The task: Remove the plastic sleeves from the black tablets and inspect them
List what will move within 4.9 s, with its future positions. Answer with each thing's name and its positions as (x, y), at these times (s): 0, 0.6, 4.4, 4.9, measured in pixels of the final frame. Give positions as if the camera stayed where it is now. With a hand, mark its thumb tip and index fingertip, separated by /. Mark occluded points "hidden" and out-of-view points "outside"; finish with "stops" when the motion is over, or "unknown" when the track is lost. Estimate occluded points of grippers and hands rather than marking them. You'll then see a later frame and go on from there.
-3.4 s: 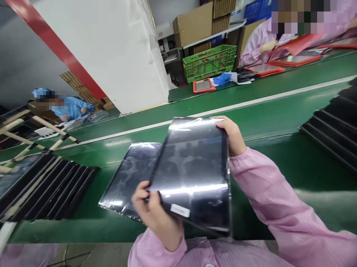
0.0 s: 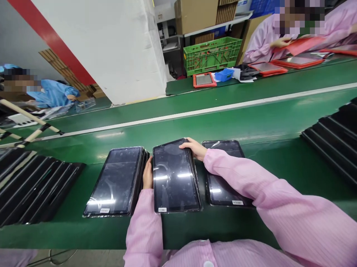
left hand: (150, 161)/(154, 156) (162, 167)/(160, 159) unknown
right hand: (179, 147)/(181, 144) (223, 130)/(218, 122) outside outside

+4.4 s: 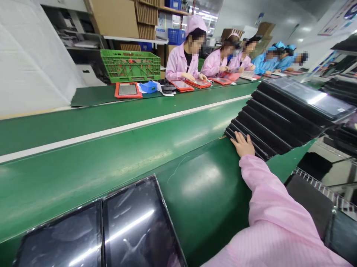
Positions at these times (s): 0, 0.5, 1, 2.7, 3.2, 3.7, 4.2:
black tablet: (141, 230) (141, 230) (142, 240) (141, 233) stops
black tablet: (61, 241) (61, 241) outside outside stops
clear plastic sleeve: (61, 241) (61, 241) outside outside outside outside (106, 250)
clear plastic sleeve: (141, 230) (141, 230) (142, 240) (140, 233) stops
right hand: (237, 143)/(230, 140) (230, 148)/(230, 143) (174, 213)/(166, 205) (112, 255)/outside (56, 207)/(79, 203) unknown

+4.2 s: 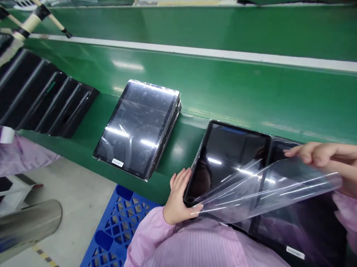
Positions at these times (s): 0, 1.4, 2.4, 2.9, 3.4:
clear plastic sleeve: (268, 191) (225, 179) stops
clear plastic sleeve: (304, 208) (304, 208) (304, 208) (343, 231) (336, 229)
left hand: (200, 204)/(191, 172) (202, 196)/(212, 184) (261, 211)/(275, 191) (255, 207)/(268, 182) (255, 206)/(271, 183)
right hand: (309, 157)/(315, 168) (299, 153)/(303, 133) (346, 170)/(335, 167) outside outside

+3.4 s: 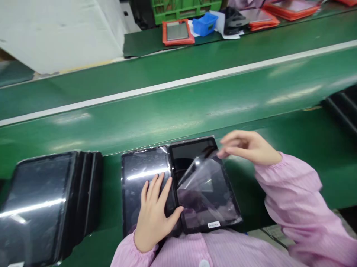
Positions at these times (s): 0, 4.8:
black tablet: (204, 185) (210, 155)
black tablet: (148, 193) (197, 158)
clear plastic sleeve: (148, 193) (187, 149)
left hand: (175, 201)/(171, 178) (176, 125)/(188, 130)
right hand: (224, 150)/(220, 144) (208, 120)/(202, 119)

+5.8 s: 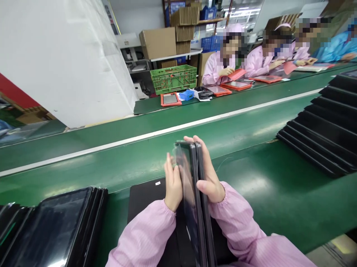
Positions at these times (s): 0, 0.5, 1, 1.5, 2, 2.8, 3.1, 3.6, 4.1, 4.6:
black tablet: (203, 204) (201, 205) (208, 212) (213, 217) (213, 221) (214, 218) (217, 211) (224, 212) (217, 212) (204, 197)
black tablet: (191, 204) (190, 205) (197, 211) (200, 216) (201, 220) (202, 217) (204, 212) (207, 210) (202, 214) (195, 202)
left hand: (177, 163)/(174, 154) (191, 171)/(190, 140) (206, 192)/(197, 147) (210, 194)/(202, 156) (211, 192)/(204, 162) (209, 177)/(205, 159) (188, 163)/(198, 147) (190, 154)/(170, 133) (167, 141)/(182, 152) (161, 143)/(179, 147)
right hand: (196, 180)/(191, 136) (198, 175)/(189, 139) (204, 190)/(197, 146) (208, 186)/(199, 151) (208, 190)/(201, 153) (211, 174)/(201, 152) (222, 161)/(202, 146) (209, 186)/(202, 150) (213, 238)/(223, 202) (215, 251)/(207, 164)

